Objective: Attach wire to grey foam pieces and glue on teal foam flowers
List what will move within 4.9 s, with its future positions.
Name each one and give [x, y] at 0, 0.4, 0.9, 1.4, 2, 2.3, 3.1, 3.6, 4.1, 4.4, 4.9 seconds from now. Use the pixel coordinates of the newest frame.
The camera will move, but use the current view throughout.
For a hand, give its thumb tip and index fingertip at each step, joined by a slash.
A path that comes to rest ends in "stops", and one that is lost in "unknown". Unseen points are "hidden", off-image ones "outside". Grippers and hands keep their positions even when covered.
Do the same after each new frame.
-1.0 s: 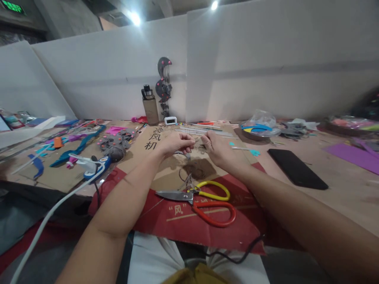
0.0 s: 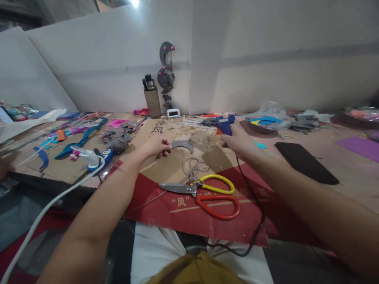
blue hot glue gun: hidden [202, 119] [191, 138] [192, 140] stops
thin grey wire strand: [161, 156] [166, 153] [157, 148] [166, 148] [168, 148] [168, 148] [167, 149] [167, 149] [168, 146] stops
left hand: [171, 149]/[171, 150] [173, 148]/[172, 149] [164, 140]/[163, 141] [168, 147]/[167, 149] [170, 148]/[169, 150] [169, 148]/[169, 150] [168, 148]/[168, 151] [168, 149]/[166, 151] [168, 146]/[168, 149] stops

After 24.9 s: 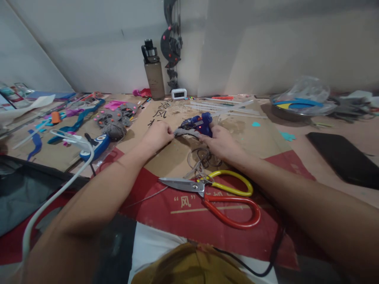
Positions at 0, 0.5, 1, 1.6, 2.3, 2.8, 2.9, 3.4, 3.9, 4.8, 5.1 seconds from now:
blue hot glue gun: [202, 123] [200, 126] [198, 127] [206, 122] [198, 128] [198, 127] [200, 126] [212, 117] [230, 112] [231, 120] [227, 119]
thin grey wire strand: [174, 135] [174, 135] [174, 135] [170, 144] [171, 145] [172, 145] [172, 145] [171, 145] [170, 144] [171, 143] hidden
left hand: [171, 136]/[172, 139] [171, 136]/[171, 139] [171, 136]/[171, 139] [178, 135]/[169, 145] [175, 136]/[169, 138] [175, 137]/[169, 138] [175, 137]/[169, 138] [176, 137]/[169, 138] [178, 134]/[167, 140] [184, 123]/[175, 130] [216, 162]/[197, 156]
right hand: [197, 134]/[198, 129] [197, 137]/[198, 132] [197, 137]/[198, 132] [203, 133]/[202, 128] [196, 138]/[198, 133] [197, 138]/[198, 134] [197, 138]/[198, 132] [207, 129]/[207, 127] [227, 120]/[229, 125] [236, 119]/[239, 122] [231, 118]/[229, 122]

